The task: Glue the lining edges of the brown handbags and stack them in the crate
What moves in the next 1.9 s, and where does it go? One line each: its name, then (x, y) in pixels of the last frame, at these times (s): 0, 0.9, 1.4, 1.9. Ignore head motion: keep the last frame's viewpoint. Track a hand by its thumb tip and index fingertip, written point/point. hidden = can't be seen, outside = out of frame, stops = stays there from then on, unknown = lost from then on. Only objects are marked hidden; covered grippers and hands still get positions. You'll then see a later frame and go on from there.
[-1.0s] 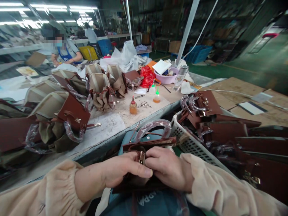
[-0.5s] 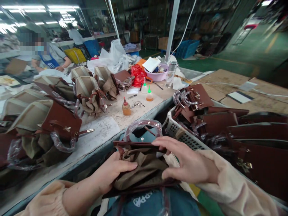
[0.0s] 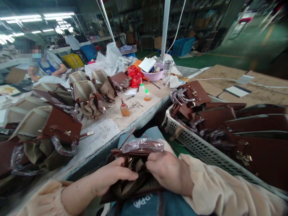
brown leather handbag with olive lining: (135, 171) (143, 133) (145, 138) (137, 140)
right hand: (150, 167)/(152, 173) (173, 157)/(166, 157) (152, 169)/(146, 162) (142, 151)/(142, 146)

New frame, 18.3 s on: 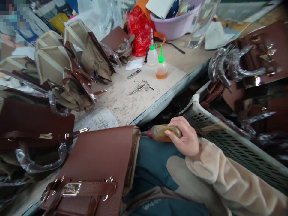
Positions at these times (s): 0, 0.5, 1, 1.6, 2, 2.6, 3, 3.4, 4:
brown leather handbag with olive lining: hidden hidden (92, 134) (92, 126) (93, 123) (95, 118) (97, 115) (99, 112) hidden
glue bottle with red nozzle: (162, 133) (156, 128) (152, 129) (152, 135) (155, 133) (156, 130) (160, 125) (160, 129) (163, 121)
right hand: (167, 130)/(167, 128) (159, 126)/(159, 123) (156, 133)/(155, 130) (157, 141)/(156, 140) (161, 141)/(159, 141) (161, 135)/(160, 133) (165, 129)/(165, 126) (163, 129)/(164, 126) (168, 120)/(168, 118)

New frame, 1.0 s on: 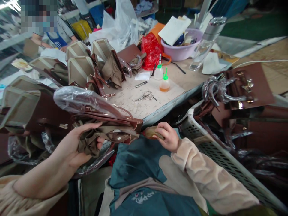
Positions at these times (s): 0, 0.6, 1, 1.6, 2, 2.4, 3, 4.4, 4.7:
brown leather handbag with olive lining: (108, 128) (108, 122) (110, 120) (112, 117) (113, 115) (115, 113) hidden (122, 107) (122, 106)
glue bottle with red nozzle: (152, 132) (151, 137) (154, 135) (155, 133) (159, 129) (158, 133) (161, 126) (161, 125) (161, 123)
right hand: (155, 136)/(154, 132) (155, 142)/(154, 141) (157, 142)/(156, 142) (158, 138)/(157, 136) (162, 133)/(162, 131) (161, 133)/(161, 131) (165, 127)/(166, 125) (164, 126)/(165, 124) (164, 124)/(164, 122)

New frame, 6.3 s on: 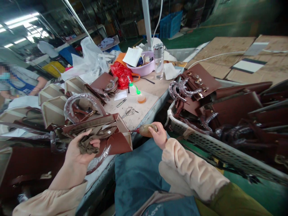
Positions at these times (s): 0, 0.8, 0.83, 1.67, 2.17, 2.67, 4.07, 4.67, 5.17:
glue bottle with red nozzle: (146, 130) (144, 129) (144, 129) (145, 131) (145, 127) (144, 127) (144, 122) (144, 125) (142, 113)
left hand: (93, 135)/(89, 134) (94, 135)/(88, 135) (94, 135)/(89, 135) (96, 134)/(92, 133) (99, 130)/(95, 130) stops
right hand: (150, 127)/(150, 126) (148, 129)/(148, 127) (148, 129)/(148, 127) (148, 129)/(148, 128) (149, 125)/(149, 124) (147, 124)/(148, 123) (148, 119)/(149, 118) (147, 122)/(148, 121) (146, 111)/(148, 109)

